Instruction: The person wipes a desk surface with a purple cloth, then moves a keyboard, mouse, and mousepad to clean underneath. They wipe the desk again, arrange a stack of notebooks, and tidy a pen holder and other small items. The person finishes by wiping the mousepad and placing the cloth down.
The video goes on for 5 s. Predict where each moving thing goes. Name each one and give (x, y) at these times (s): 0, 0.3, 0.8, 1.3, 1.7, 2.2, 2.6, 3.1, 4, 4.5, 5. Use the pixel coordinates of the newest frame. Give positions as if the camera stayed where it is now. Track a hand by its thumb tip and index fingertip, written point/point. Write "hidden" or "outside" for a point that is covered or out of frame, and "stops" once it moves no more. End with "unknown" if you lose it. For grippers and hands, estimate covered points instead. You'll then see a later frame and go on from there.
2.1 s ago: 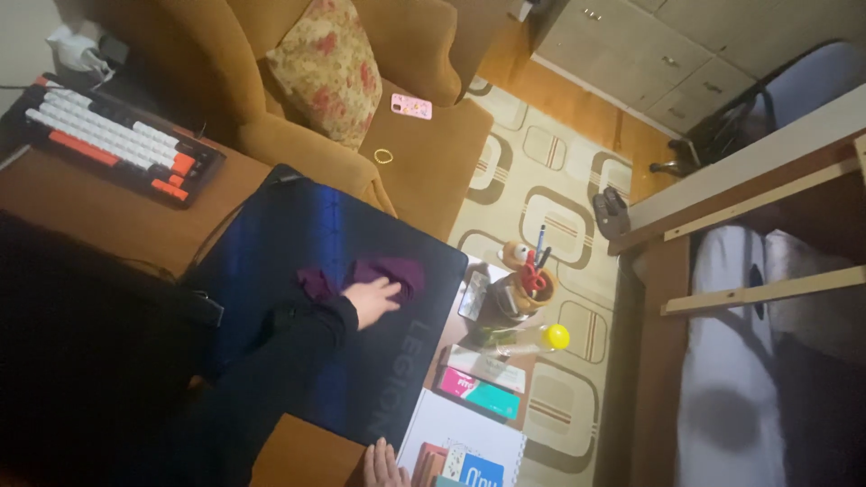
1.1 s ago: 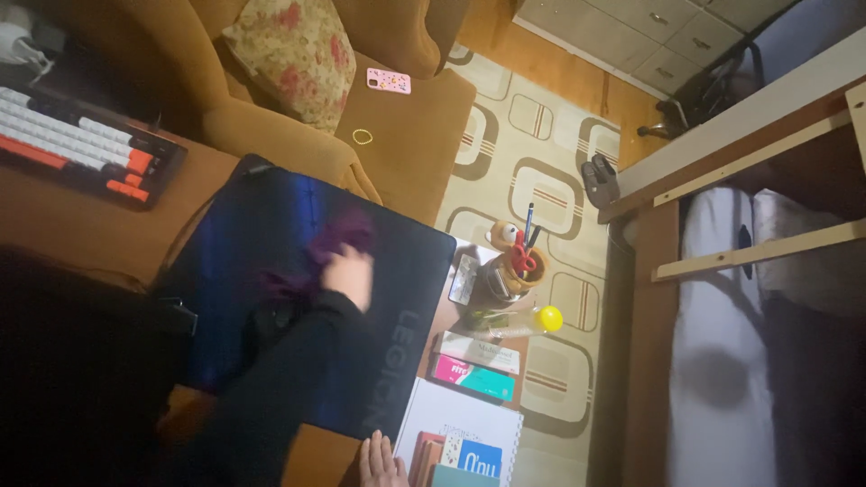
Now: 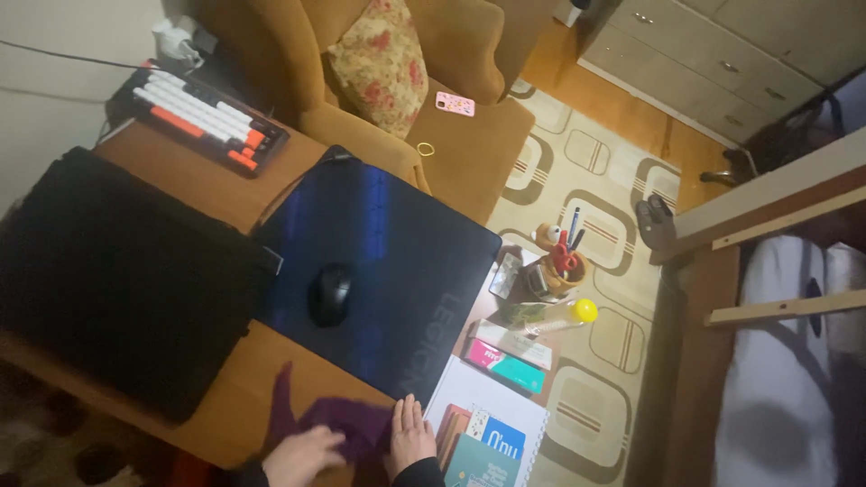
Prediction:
purple cloth: (338, 422) (357, 428) (411, 419) (426, 437) (424, 441) (404, 451) (406, 461) (399, 460) (411, 438) (372, 400) (406, 395)
black computer mouse: (330, 294) (330, 294) (330, 294) (333, 287) (327, 319) (269, 400) (262, 397) (253, 393) (276, 385) stops
left hand: (331, 465)/(341, 463) (339, 439)/(363, 427) (377, 389)/(376, 359) (353, 296)/(321, 258) (338, 331)/(313, 293) (280, 419)/(257, 380) (272, 418)/(250, 380) (272, 414)/(242, 378) (384, 455)/(400, 416) (361, 411)/(365, 380) (387, 405)/(413, 366)
right hand: (394, 440)/(403, 400) (390, 445)/(402, 402) (424, 424)/(421, 414) (433, 456)/(439, 439) (429, 457)/(434, 441) (413, 462)/(418, 441) (415, 475)/(418, 458) (408, 473)/(409, 463) (430, 455)/(410, 447) (509, 401)/(508, 386) (521, 479)/(547, 463)

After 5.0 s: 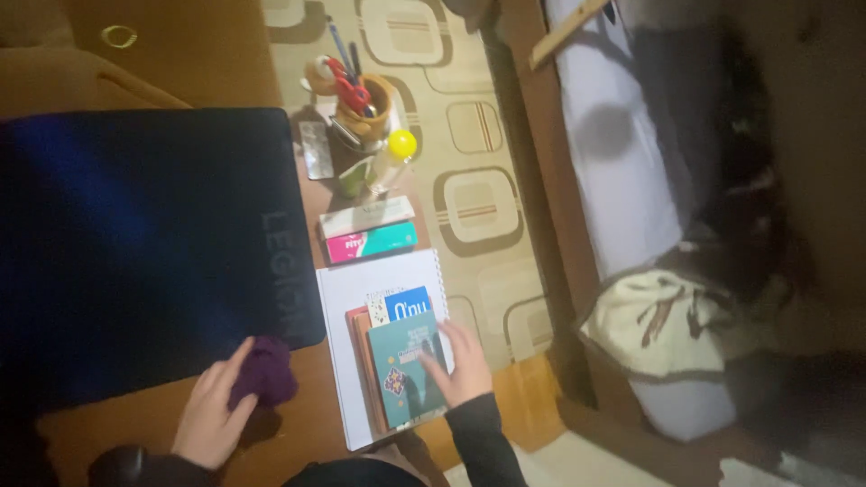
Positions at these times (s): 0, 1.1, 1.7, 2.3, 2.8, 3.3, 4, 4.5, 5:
purple cloth: (264, 373) (304, 345) (339, 465) (434, 256) (376, 257) (357, 285) (404, 353) (396, 420) (469, 324)
left hand: (248, 399)/(248, 341) (307, 394)/(323, 356) (331, 436)/(340, 422) (425, 263)/(439, 256) (359, 266)/(371, 260) (336, 303)/(349, 261) (413, 382)/(423, 346) (393, 447)/(410, 423) (451, 342)/(469, 327)
right hand: (423, 359)/(440, 326) (398, 393)/(408, 343) (399, 384)/(409, 340) (407, 371)/(412, 332) (411, 364)/(412, 330) (413, 394)/(420, 343) (449, 391)/(444, 380) (444, 393)/(437, 377) (401, 435)/(407, 414)

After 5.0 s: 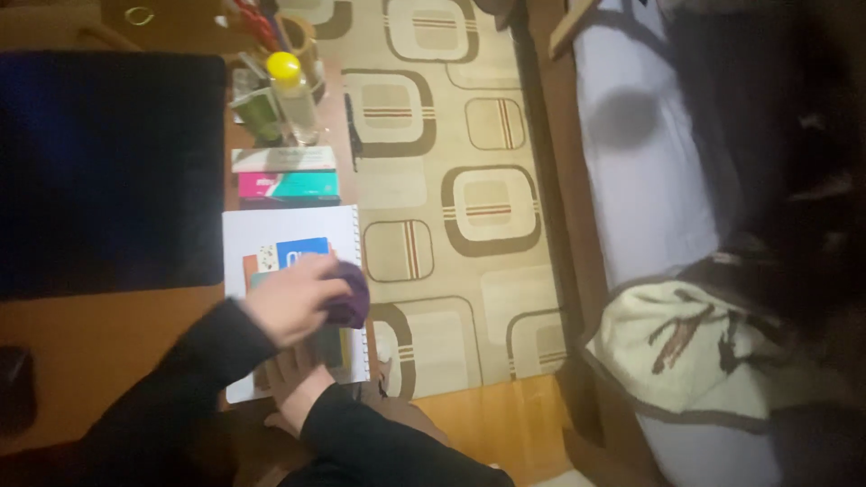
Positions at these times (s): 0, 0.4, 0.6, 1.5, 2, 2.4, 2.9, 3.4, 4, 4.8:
purple cloth: (345, 294) (362, 319) (366, 326) (323, 200) (251, 420) (347, 388) (323, 394) (277, 413) (157, 423) (211, 424)
left hand: (316, 311)/(344, 297) (370, 348)/(364, 346) (366, 326)/(359, 327) (307, 217)/(324, 195) (231, 441)/(231, 406) (355, 414)/(368, 384) (316, 418)/(323, 401) (259, 437)/(269, 415) (233, 413)/(210, 400) (250, 397)/(235, 340)
right hand: (281, 413)/(295, 392) (280, 418)/(288, 413) (281, 420)/(294, 410) (303, 388)/(291, 344) (307, 384)/(270, 326) (295, 367)/(269, 328) (296, 367)/(268, 326) (294, 369)/(268, 326) (305, 405)/(323, 309) (329, 382)/(331, 323)

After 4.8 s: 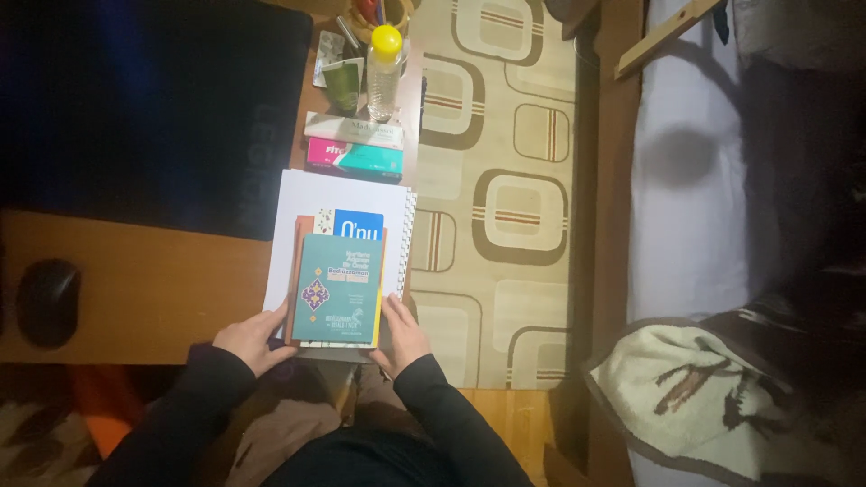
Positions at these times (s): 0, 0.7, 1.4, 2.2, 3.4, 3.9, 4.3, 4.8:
purple cloth: (257, 368) (266, 370) (282, 373) (284, 374) (273, 316) (268, 337) (280, 359) (252, 366)
left hand: (296, 351)/(290, 294) (297, 348)/(291, 287) (298, 335)/(293, 320) (311, 338)/(293, 292) (292, 266)/(307, 236) (288, 293)/(301, 279) (287, 323)/(300, 299) (248, 332)/(244, 322)
right hand: (370, 354)/(385, 299) (370, 349)/(385, 294) (370, 345)/(381, 308) (362, 346)/(382, 305) (388, 244)/(390, 246) (400, 289)/(394, 288) (390, 315)/(386, 313) (389, 345)/(397, 325)

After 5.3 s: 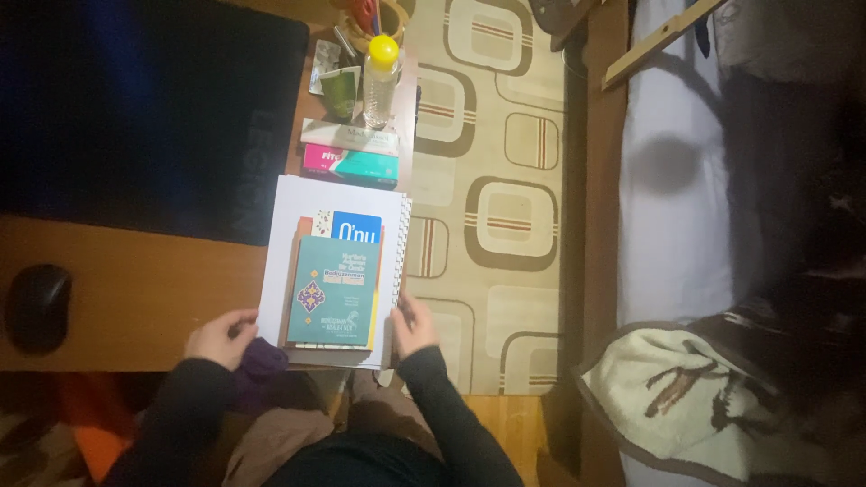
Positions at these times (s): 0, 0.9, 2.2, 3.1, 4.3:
purple cloth: (256, 373) (267, 281) (252, 365) (257, 365) (314, 419)
left hand: (256, 329)/(255, 316) (274, 228)/(282, 201) (245, 344)/(247, 326) (249, 343)/(253, 337) (309, 438)/(289, 435)
right hand: (392, 310)/(403, 297) (406, 239)/(406, 221) (391, 338)/(389, 309) (395, 337)/(392, 308) (329, 429)/(314, 386)

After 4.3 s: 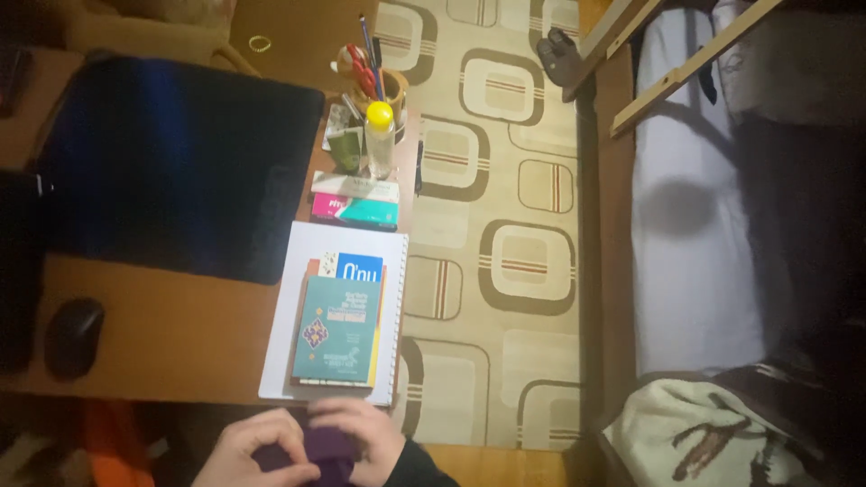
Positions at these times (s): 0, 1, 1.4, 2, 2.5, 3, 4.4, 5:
purple cloth: (314, 456) (313, 393) (481, 341) (518, 320) (414, 225) (412, 209) (464, 239) (454, 230)
left hand: (309, 477)/(290, 472) (224, 344)/(229, 325) (456, 373)/(452, 314) (517, 341)/(501, 300) (430, 241)/(424, 221) (428, 227)/(413, 212) (487, 243)/(446, 242) (444, 228)/(447, 243)
right hand: (326, 467)/(314, 422) (339, 435)/(339, 406) (506, 353)/(499, 333) (605, 304)/(579, 288) (585, 292)/(569, 286) (547, 234)/(533, 231) (398, 118)/(377, 88) (391, 104)/(374, 71)

